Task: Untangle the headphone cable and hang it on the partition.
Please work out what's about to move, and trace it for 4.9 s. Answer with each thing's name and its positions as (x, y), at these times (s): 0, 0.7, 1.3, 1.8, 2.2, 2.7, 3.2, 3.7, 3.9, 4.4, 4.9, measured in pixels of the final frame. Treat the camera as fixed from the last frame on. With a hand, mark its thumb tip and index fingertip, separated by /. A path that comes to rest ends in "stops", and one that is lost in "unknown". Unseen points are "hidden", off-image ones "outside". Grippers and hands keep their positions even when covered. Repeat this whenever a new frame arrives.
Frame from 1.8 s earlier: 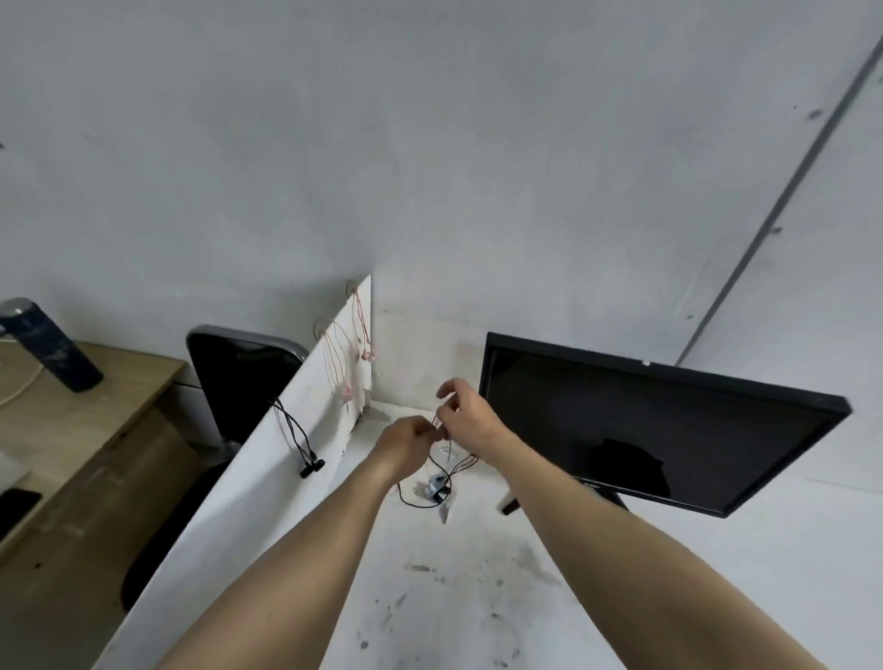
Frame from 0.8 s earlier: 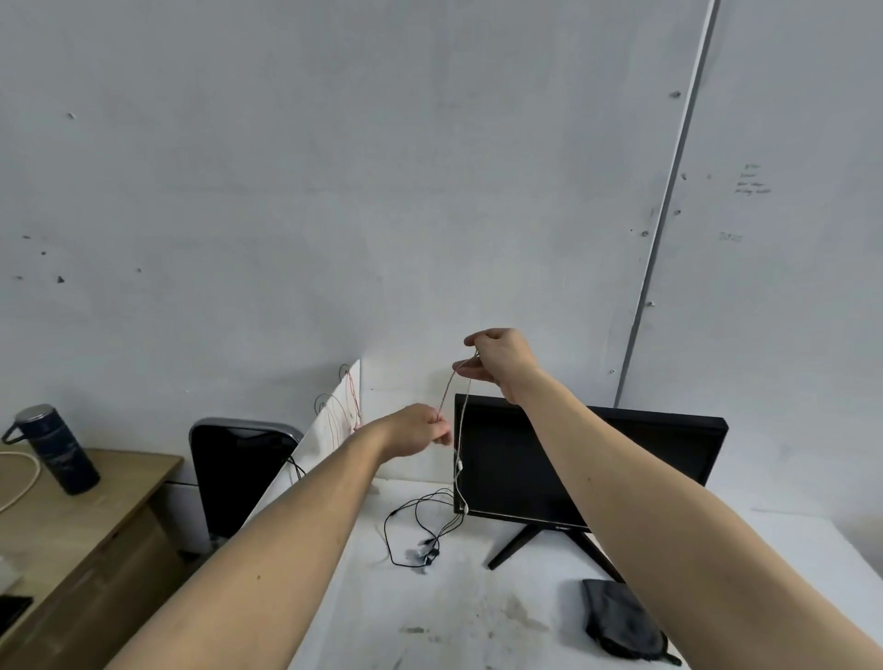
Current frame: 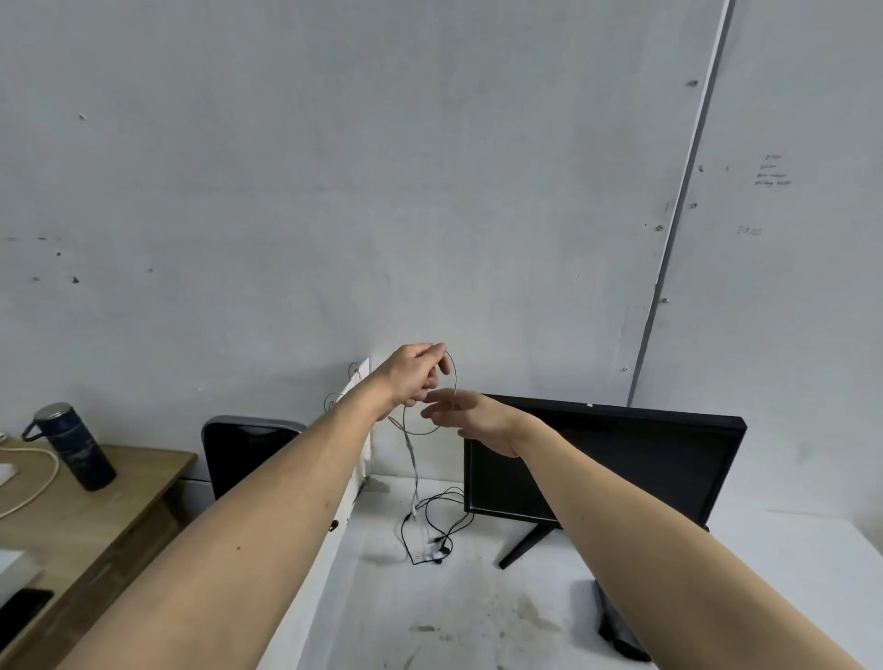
light blue wired earphones: (414, 453) (409, 478) (442, 460) (463, 411) (409, 447) (458, 389) (444, 411) (469, 453) (482, 456) (474, 446) (439, 434)
left hand: (441, 342)/(443, 372) (445, 357)/(449, 385) (391, 383)/(388, 406) (419, 360)/(418, 385) (446, 376)/(439, 396) (438, 377)/(441, 395) (415, 355)/(422, 362) (414, 401)/(424, 365) (451, 403)/(458, 408) (424, 409)/(450, 406) (412, 380)/(415, 398)
right hand: (431, 421)/(423, 402) (403, 422)/(402, 449) (501, 404)/(498, 407) (499, 423)/(494, 430) (442, 393)/(436, 399) (459, 405)/(452, 414) (426, 430)/(430, 437) (448, 401)/(448, 420) (447, 404)/(450, 419) (452, 399)/(455, 415) (418, 379)/(420, 398)

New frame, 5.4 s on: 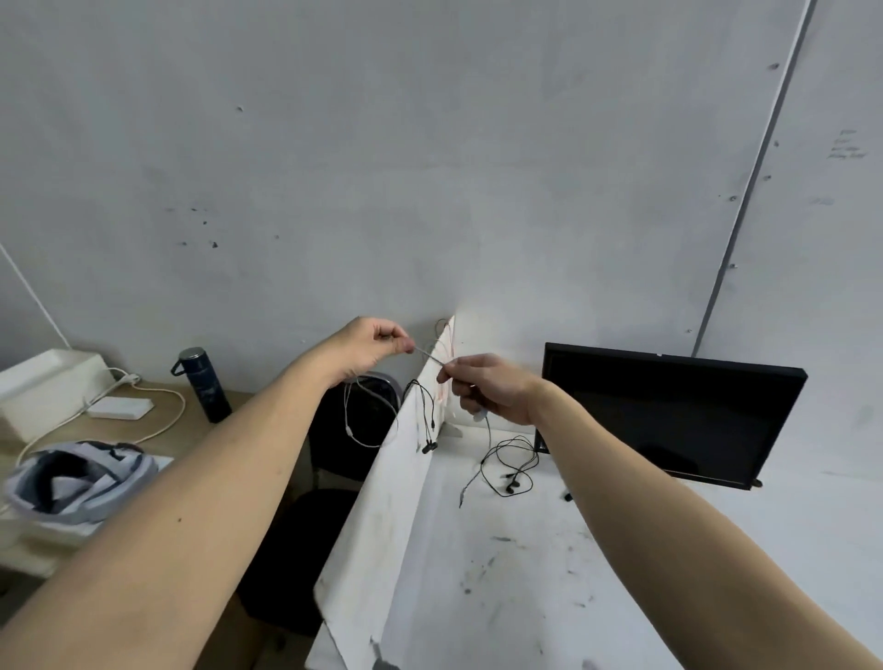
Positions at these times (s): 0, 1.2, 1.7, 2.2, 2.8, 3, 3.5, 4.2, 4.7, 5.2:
light blue wired earphones: (428, 370) (390, 445) stops
black wired earphones: (509, 467) (509, 467) (509, 467) (509, 467) (512, 459) (519, 465) (526, 458) (521, 415) (530, 402) (543, 432)
left hand: (412, 345)/(411, 352) (359, 395)/(373, 396) (500, 390)/(508, 393) (476, 471)/(489, 463) (495, 457)/(499, 459) (510, 420)/(509, 425) (532, 369)/(533, 381) (529, 340)/(531, 353) (541, 336)/(549, 346) (548, 329)/(561, 330)
right hand: (447, 368)/(442, 383) (431, 430)/(413, 427) (521, 426)/(510, 434) (506, 473)/(497, 472) (509, 473)/(504, 474) (522, 434)/(522, 442) (557, 384)/(551, 401) (576, 367)/(576, 384) (567, 357)/(561, 363) (550, 381)/(526, 381)

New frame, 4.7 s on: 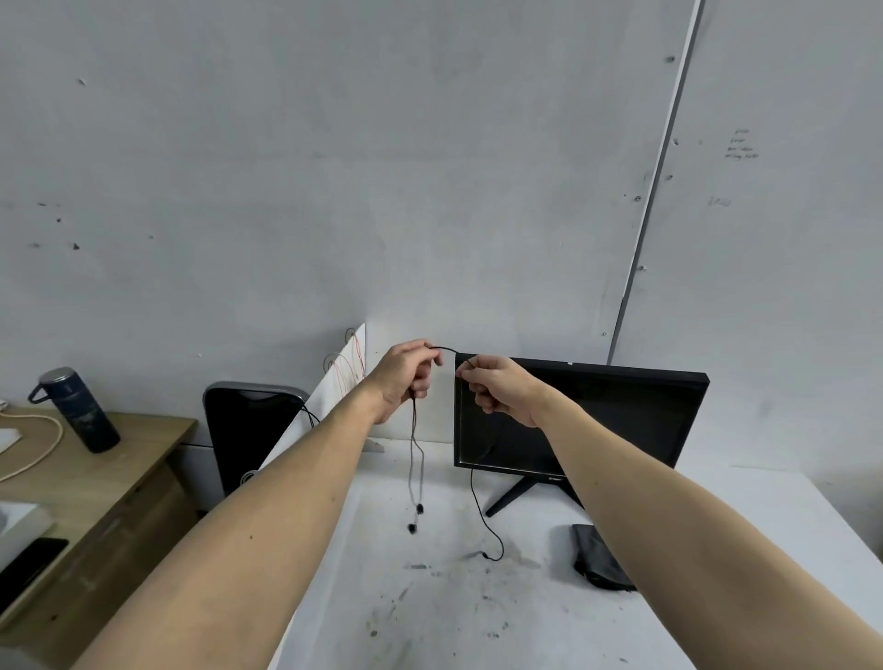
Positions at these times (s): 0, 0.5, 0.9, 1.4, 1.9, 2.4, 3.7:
black wired earphones: (435, 421) (448, 455) (443, 416) (460, 437) (452, 448) (425, 409) (325, 529)
left hand: (433, 353)/(440, 365) (441, 345)/(454, 347) (379, 344)/(387, 328) (449, 380)/(454, 392) (450, 389)/(449, 403) (398, 404)/(407, 417) (147, 487)/(152, 502)
right hand: (464, 375)/(458, 381) (446, 402)/(422, 403) (452, 383)/(456, 397) (434, 390)/(443, 411) (448, 393)/(454, 413) (465, 395)/(467, 414) (240, 532)/(234, 555)

